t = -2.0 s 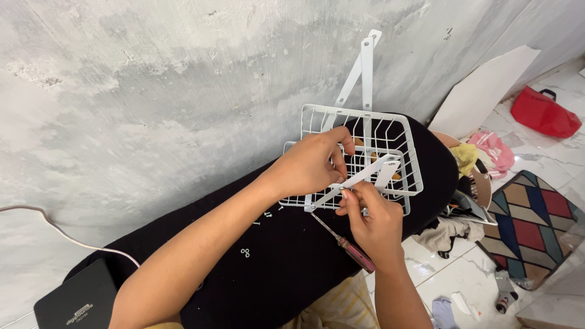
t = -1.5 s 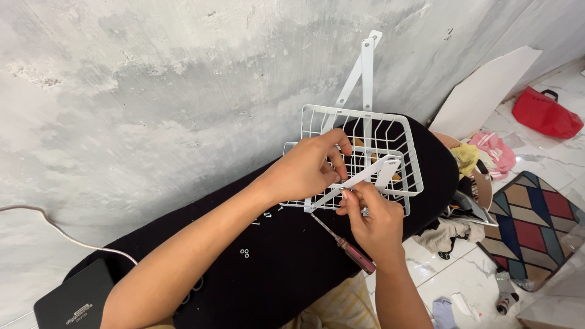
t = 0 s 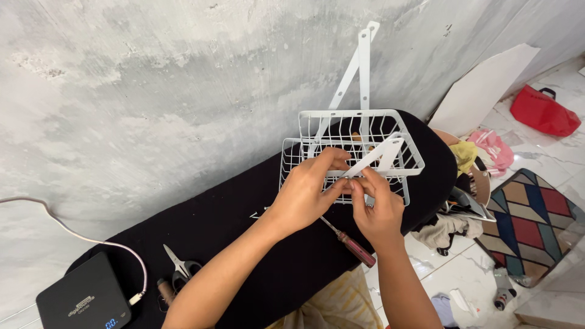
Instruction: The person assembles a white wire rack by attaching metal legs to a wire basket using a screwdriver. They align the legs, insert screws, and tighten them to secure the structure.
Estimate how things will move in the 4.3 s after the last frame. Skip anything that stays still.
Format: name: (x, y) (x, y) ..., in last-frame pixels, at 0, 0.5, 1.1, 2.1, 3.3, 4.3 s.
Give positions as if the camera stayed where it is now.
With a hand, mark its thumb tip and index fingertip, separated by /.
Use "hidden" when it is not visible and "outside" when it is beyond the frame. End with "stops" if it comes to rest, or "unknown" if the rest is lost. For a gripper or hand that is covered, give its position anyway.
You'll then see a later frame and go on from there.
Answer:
left hand: (346, 181)/(345, 156) (342, 181)/(346, 157) (339, 178)/(341, 159) (339, 183)/(334, 153) (340, 183)/(326, 151) (341, 185)/(329, 155)
right hand: (354, 181)/(365, 166) (413, 134)/(408, 127) (351, 172)/(347, 169) (346, 179)/(345, 174) stops

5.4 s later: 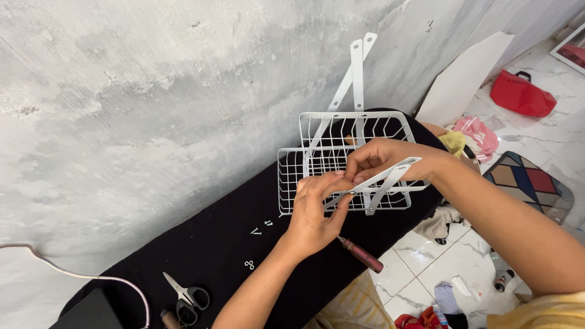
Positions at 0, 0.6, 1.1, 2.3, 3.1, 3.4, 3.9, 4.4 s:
left hand: (349, 197)/(339, 170) (350, 197)/(339, 171) (350, 197)/(339, 173) (349, 198)/(339, 173) (351, 198)/(343, 176) stops

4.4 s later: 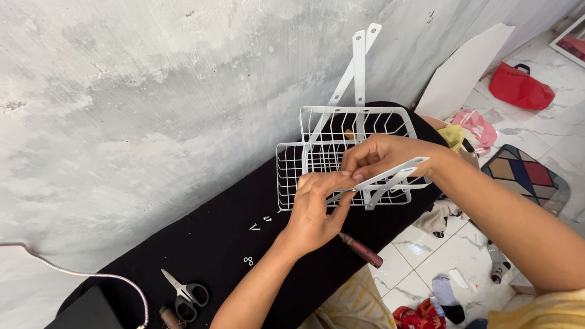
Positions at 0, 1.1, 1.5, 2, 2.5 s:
red-handled screwdriver: (352, 242) (352, 242) (352, 242) (363, 248) (394, 266)
left hand: (350, 195)/(343, 174) (349, 190)/(344, 172) (347, 186)/(341, 165) (347, 186)/(343, 160) (340, 186)/(358, 147)
right hand: (354, 181)/(351, 182) (378, 140)/(375, 156) (367, 245)/(370, 232) (362, 250)/(357, 236) (401, 287)/(389, 251)

